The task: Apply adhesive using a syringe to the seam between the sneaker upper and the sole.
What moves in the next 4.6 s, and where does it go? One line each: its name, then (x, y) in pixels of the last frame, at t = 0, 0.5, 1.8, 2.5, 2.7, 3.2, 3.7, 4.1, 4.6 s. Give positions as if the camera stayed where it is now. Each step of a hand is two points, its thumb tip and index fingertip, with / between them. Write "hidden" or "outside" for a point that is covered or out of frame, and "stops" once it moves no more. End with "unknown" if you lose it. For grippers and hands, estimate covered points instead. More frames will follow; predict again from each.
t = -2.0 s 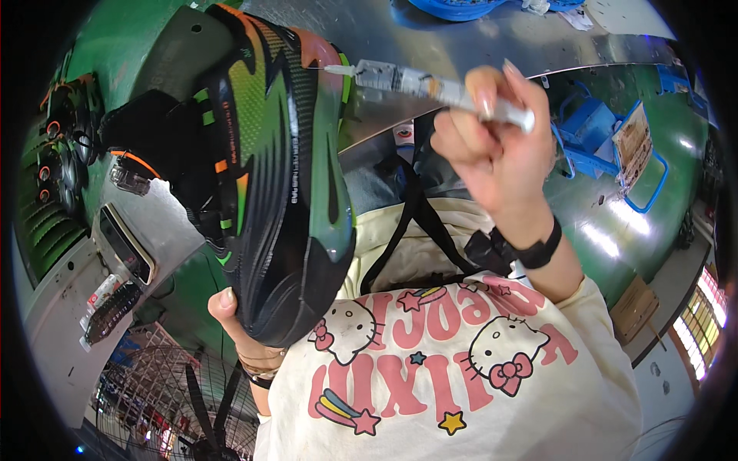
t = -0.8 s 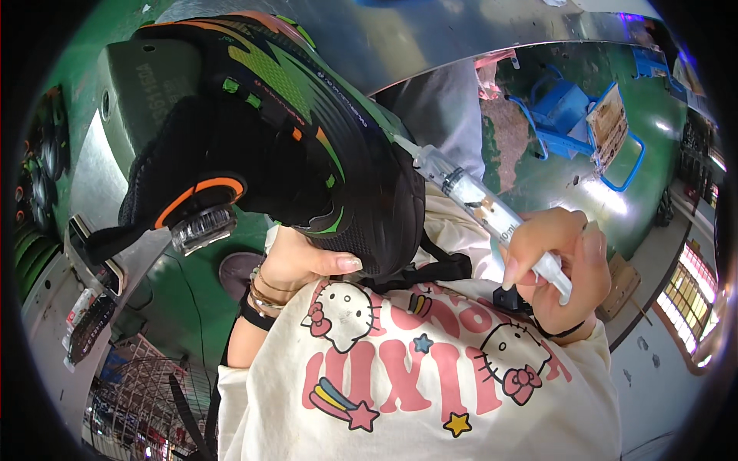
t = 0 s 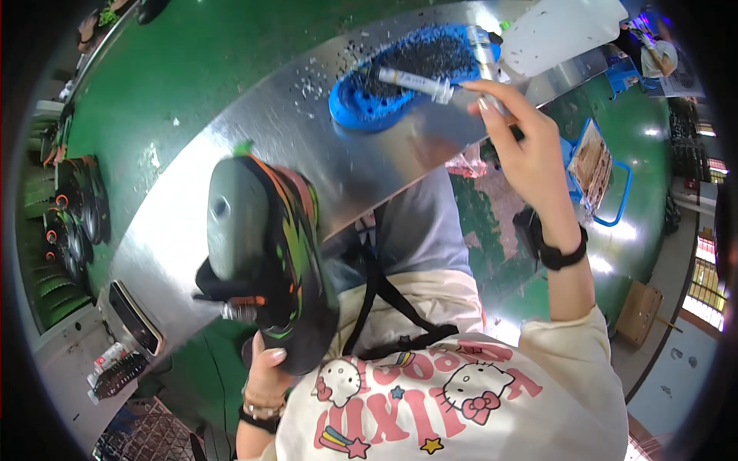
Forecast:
black and green sneaker: (277, 263) (239, 280) (255, 269) (260, 242) (260, 234) (246, 208) (244, 204) (240, 219) (224, 240)
syringe with black end and yellow needle hub: (417, 84) (420, 83) (416, 137) (441, 220) (399, 173) (396, 152) (356, 171) (350, 207) (373, 247)
left hand: (280, 355)/(280, 310) (147, 302)/(142, 271) (222, 279)/(177, 158) (276, 229)/(263, 86) (274, 206)/(262, 77) (231, 162)/(247, 68) (126, 100)/(201, 69) (115, 104)/(178, 77) (108, 138)/(112, 110)
right hand: (491, 112)/(476, 95) (465, 96)/(448, 64) (430, 164)/(423, 148) (665, 342)/(592, 331) (657, 309)/(573, 293) (591, 265)/(528, 247) (488, 203)/(439, 223) (461, 237)/(406, 247) (467, 272)/(420, 279)

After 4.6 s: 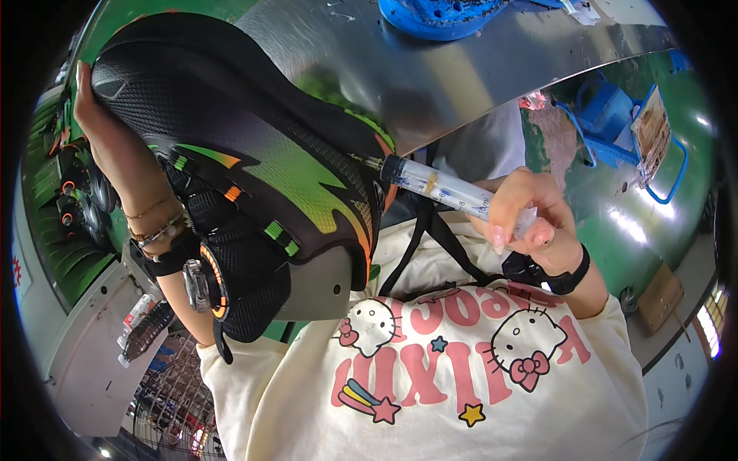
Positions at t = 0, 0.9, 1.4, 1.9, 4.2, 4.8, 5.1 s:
black and green sneaker: (248, 173) (251, 169) (256, 149) (326, 184) (364, 47) (87, 109) (100, 155)
syringe with black end and yellow needle hub: (441, 188) (461, 200) (541, 50) (549, 23) (558, 194) (604, 57) (538, 36)
left hand: (98, 97)/(101, 68) (120, 105)/(99, 79) (148, 171)/(146, 158) (348, 298)/(334, 237) (488, 48)/(491, 34) (96, 117)/(113, 101) (110, 194)/(123, 190)
right hand: (556, 239)/(490, 231) (554, 246)/(499, 241) (588, 134)/(545, 105) (600, 20)/(553, 39) (504, 332)/(540, 264) (640, 137)/(587, 109) (571, 74)/(538, 86)

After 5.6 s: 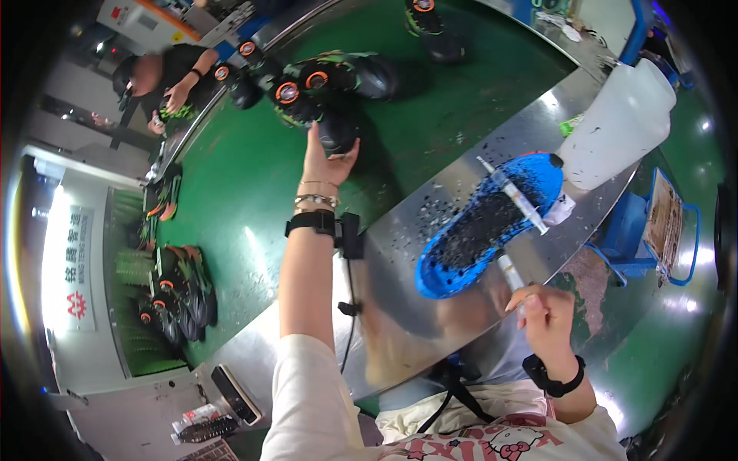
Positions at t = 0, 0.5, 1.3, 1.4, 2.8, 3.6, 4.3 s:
black and green sneaker: (314, 113) (358, 86) (330, 376) (330, 384) (324, 365) (327, 348) (322, 344)
syringe with black end and yellow needle hub: (513, 279) (519, 284) (499, 284) (499, 291) (414, 351) (427, 371) (442, 380)
left hand: (317, 123)/(340, 129) (345, 108)/(361, 118) (245, 391)/(239, 379) (246, 390)/(240, 374) (259, 330)/(272, 263) (226, 276)/(253, 235) (251, 282)/(238, 248)
right hand: (526, 294)/(515, 307) (528, 309)/(523, 313) (509, 276)/(499, 297) (513, 280)/(499, 302) (491, 363)/(458, 382) (466, 380)/(455, 391) (477, 390)/(467, 400)

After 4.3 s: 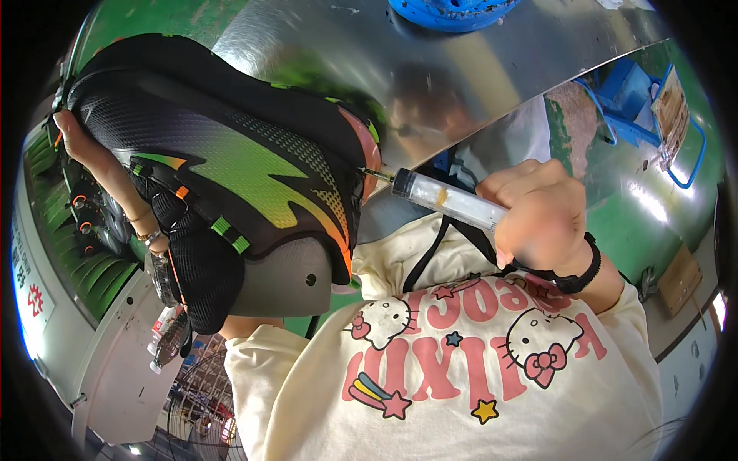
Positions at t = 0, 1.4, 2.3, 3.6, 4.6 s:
black and green sneaker: (225, 167) (313, 176) (329, 168) (269, 63) (281, 198)
syringe with black end and yellow needle hub: (450, 202) (598, 266) (562, 255) (690, 166) outside
left hand: (95, 115)/(89, 85) (395, 262)/(413, 165) (445, 241)/(438, 155) (403, 14)/(443, 2) (184, 243)/(182, 226)
right hand: (528, 229)/(498, 246) (675, 354)/(602, 299) (660, 347)/(587, 303) (623, 259)/(626, 203) outside

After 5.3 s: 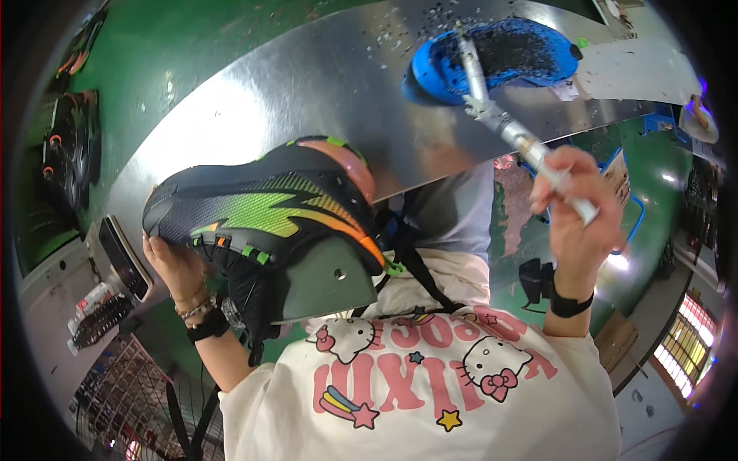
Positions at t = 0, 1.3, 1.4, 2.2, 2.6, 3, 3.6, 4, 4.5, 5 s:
black and green sneaker: (268, 230) (277, 217) (277, 214) (258, 185) (292, 216) (287, 216) (272, 212) (242, 213) (250, 208) (249, 212)
syringe with white needle hub: (533, 152) (438, 220) (439, 223) (410, 201) (421, 199) (420, 207) (412, 178) (395, 110) (402, 108) (402, 114)
left hand: (151, 236)/(158, 208) (141, 232)/(156, 206) (141, 227)/(157, 206) (207, 274)/(220, 253) (283, 325)/(295, 268) (274, 324)/(293, 268) (238, 320)/(282, 267) (195, 312)/(261, 277) (211, 305)/(268, 270) (215, 309)/(278, 271)
right hand: (599, 198)/(553, 192) (546, 309)/(491, 306) (544, 313)/(492, 312) (476, 263)/(442, 265) (484, 244)/(446, 256) (489, 264)/(451, 276) (520, 201)/(481, 245) (492, 90)/(481, 127) (499, 87)/(481, 115) (515, 91)/(484, 127)

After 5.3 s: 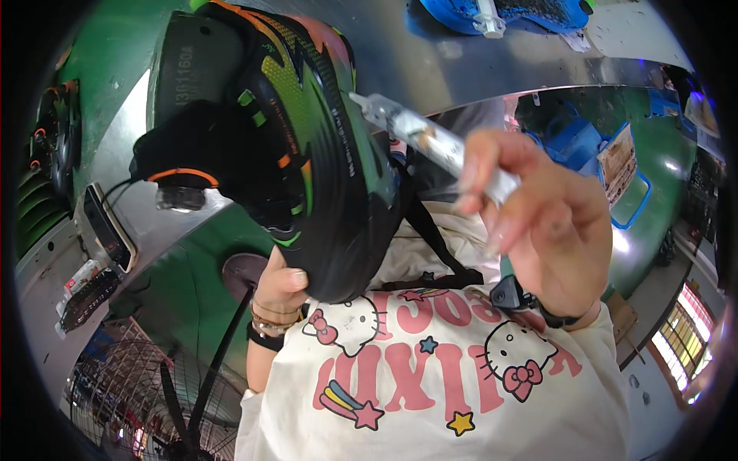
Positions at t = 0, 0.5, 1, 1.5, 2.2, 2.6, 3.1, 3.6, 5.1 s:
black and green sneaker: (283, 150) (315, 140) (185, 42) (71, 101) stops
black and green sneaker: hidden hidden hidden hidden hidden outside (260, 196) (262, 201) (242, 146)
syringe with white needle hub: (429, 141) (493, 215) (629, 116) (589, 47) (594, 38) (583, 38) (576, 42) (460, 166) (446, 116)
left hand: (300, 279)/(323, 209) (379, 260)/(382, 188) (196, 97)/(240, 65) (67, 107)/(76, 107) unknown
right hand: (575, 217)/(496, 235) (576, 323)/(530, 318) (670, 220)/(625, 177) (627, 102)/(586, 81) (640, 98)/(597, 77) (615, 81)/(578, 67) (624, 81)/(583, 68) (615, 245)/(530, 275) (548, 176)/(486, 204)

